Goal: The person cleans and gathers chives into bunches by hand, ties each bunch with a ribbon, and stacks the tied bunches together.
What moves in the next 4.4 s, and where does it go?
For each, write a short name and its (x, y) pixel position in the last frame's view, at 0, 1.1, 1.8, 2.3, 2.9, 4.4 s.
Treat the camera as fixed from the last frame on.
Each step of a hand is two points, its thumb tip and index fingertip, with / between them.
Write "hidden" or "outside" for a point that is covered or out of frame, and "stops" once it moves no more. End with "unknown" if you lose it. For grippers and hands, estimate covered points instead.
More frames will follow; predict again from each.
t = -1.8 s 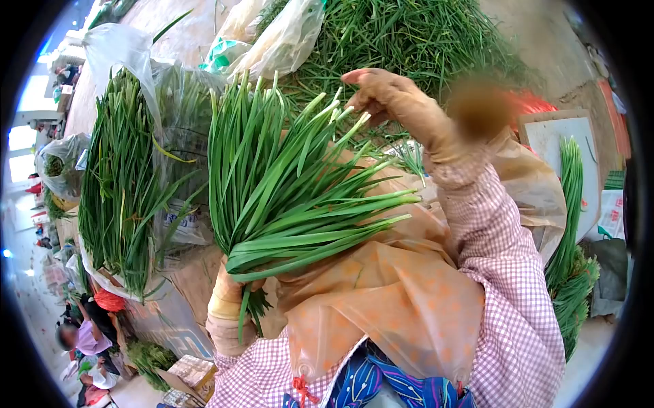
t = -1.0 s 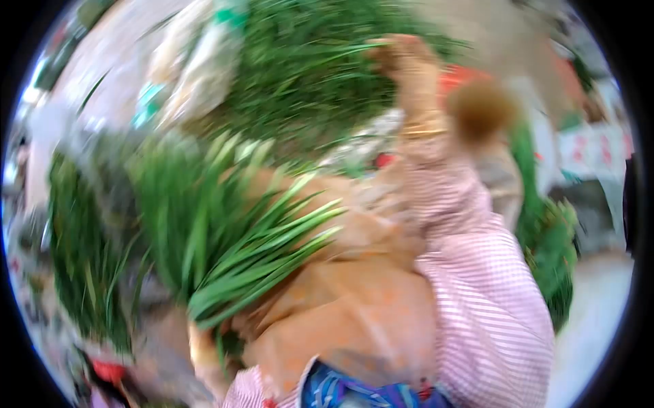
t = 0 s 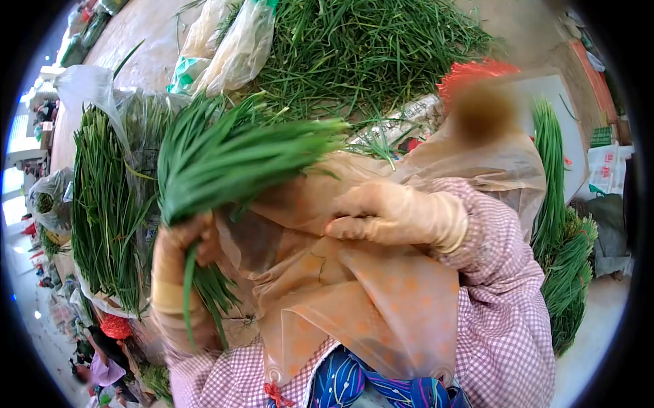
large bunch of green chives: (220, 168) (220, 152) (228, 150) (226, 150) (296, 105) hidden
small sprig of chive leaves: hidden (387, 47) (514, 90) (482, 119) (361, 128) hidden
left hand: (205, 209)/(201, 232) (214, 205)/(212, 192) (214, 210)/(213, 201) (214, 200)/(215, 198) (326, 149)/(315, 122) unknown
right hand: (335, 235)/(335, 226) (412, 69)/(412, 67) (563, 103)/(553, 89) (548, 104)/(534, 94) (353, 93)/(348, 97) (532, 139)/(536, 133)

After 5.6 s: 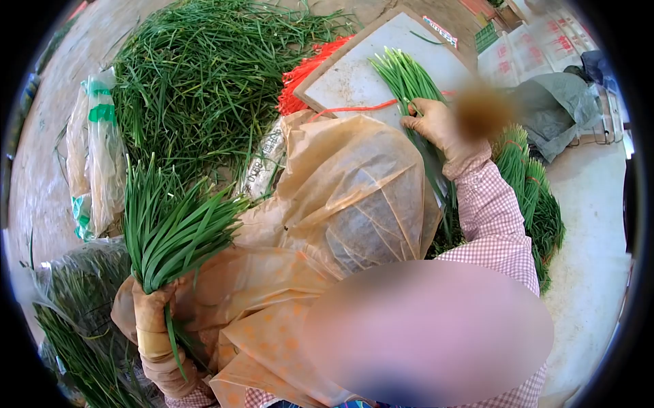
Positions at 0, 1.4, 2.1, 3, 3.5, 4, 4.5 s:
large bunch of green chives: (172, 235) (93, 219) (187, 336) (199, 336) (205, 336) (193, 344) (193, 329)
left hand: (171, 280)/(162, 270) (118, 286)/(104, 263) (199, 406)/(155, 373) (181, 336)/(125, 308) (192, 347)/(195, 313) (179, 343)/(183, 315) (172, 340)/(184, 313)
right hand: (405, 127)/(415, 117) (149, 246)/(153, 278) (147, 245)/(125, 281) (149, 263)/(145, 276) (144, 166)/(152, 179) (182, 348)/(190, 335) (210, 189)/(204, 190)

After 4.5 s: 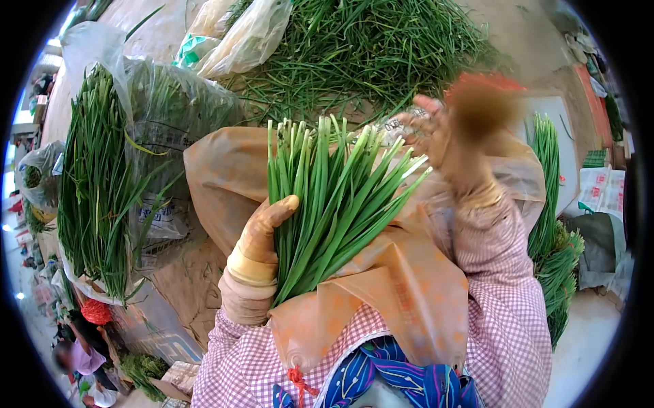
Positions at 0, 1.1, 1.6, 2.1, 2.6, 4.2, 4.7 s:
large bunch of green chives: (322, 204) (327, 204) (322, 224) (377, 168) (437, 133) (426, 170) (462, 160)
left hand: (290, 200)/(314, 184) (291, 192)/(311, 180) (326, 202)/(347, 200) (317, 206)/(337, 184) (275, 180)/(270, 148) outside (300, 64)/(306, 73)
right hand: (452, 108)/(414, 103) (445, 141)/(398, 119) (342, 155)/(308, 105) (466, 36)/(451, 10) (530, 62)/(527, 48) (479, 88)/(481, 73) (586, 114)/(581, 108)

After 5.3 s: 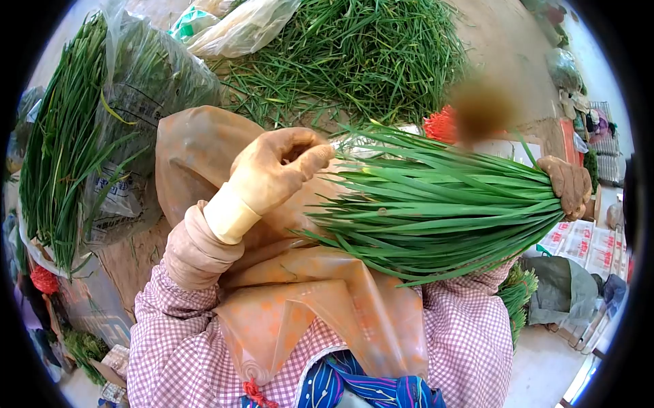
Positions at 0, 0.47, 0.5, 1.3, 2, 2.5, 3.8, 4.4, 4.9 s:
large bunch of green chives: (445, 204) (443, 208) (443, 209) (439, 206) (431, 195) (431, 195) (427, 200) (432, 198) (436, 197)
left hand: (329, 151)/(328, 154) (361, 184)/(358, 168) (360, 184)/(360, 166) (314, 118)/(318, 114) (300, 131)/(314, 133) (328, 120)/(342, 131) (379, 160)/(375, 160) (297, 107)/(295, 96) (338, 161)/(338, 163)
right hand: (580, 206)/(582, 197) (579, 200)/(580, 190) (579, 199)/(580, 190) (573, 187)/(574, 179) (568, 170)/(568, 166) (560, 155)/(557, 151) (551, 141)/(547, 135) (523, 136)/(521, 132) (507, 122)/(508, 120)

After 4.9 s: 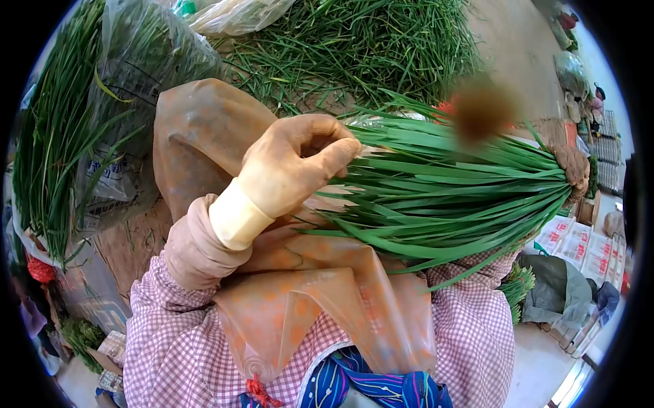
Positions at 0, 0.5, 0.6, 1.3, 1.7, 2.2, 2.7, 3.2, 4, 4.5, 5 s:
large bunch of green chives: (450, 189) (448, 189) (447, 190) (442, 180) (445, 180) (445, 190) (450, 200) (452, 209) (450, 200) (463, 172) (500, 79)
left hand: (356, 145)/(353, 147) (384, 168)/(372, 158) (385, 167)/(373, 160) (309, 100)/(316, 103) (331, 158)/(329, 167) (342, 126)/(334, 102) (325, 88)/(325, 100) (368, 86)/(371, 95) (393, 113)/(395, 115) (317, 29)/(319, 39) (355, 99)/(388, 155)
right hand: (527, 120)/(527, 118) (572, 169)/(571, 165) (580, 178)/(579, 175) (579, 169)/(576, 168) (577, 165)/(574, 165) (546, 136)/(544, 139) (589, 190)/(587, 194) (594, 223)/(591, 232) (592, 231)/(586, 233) (582, 160)/(577, 158) (431, 143)/(440, 127)

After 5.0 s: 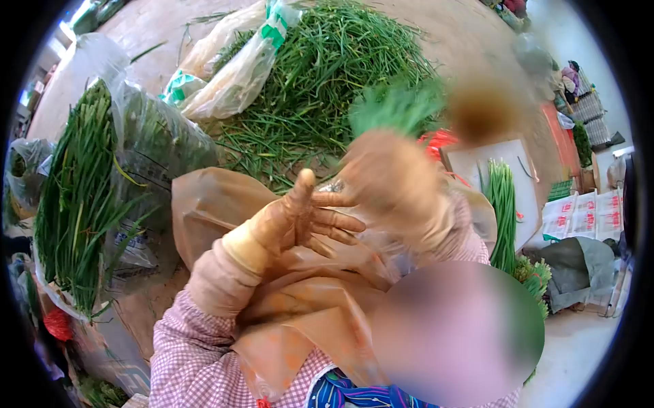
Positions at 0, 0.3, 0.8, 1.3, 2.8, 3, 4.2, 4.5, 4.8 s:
large bunch of green chives: (396, 117) (304, 160) (297, 164) (299, 155) (204, 214) (207, 222) (188, 214) (192, 213) (208, 216)
left hand: (301, 171)/(347, 203) (275, 207)/(306, 213) (255, 231)/(295, 222) (292, 226)/(296, 220) (224, 307)/(222, 301) (226, 303)/(221, 300) (211, 316)/(219, 289) (208, 315)/(218, 289) (215, 310)/(218, 280)
right hand: (359, 187)/(355, 174) (274, 301)/(263, 284) (276, 309)/(259, 294) (270, 315)/(249, 305) (210, 172)/(202, 151) (195, 174)/(198, 160) (237, 247)/(224, 229) (229, 247)/(225, 230) (239, 229)/(235, 204)

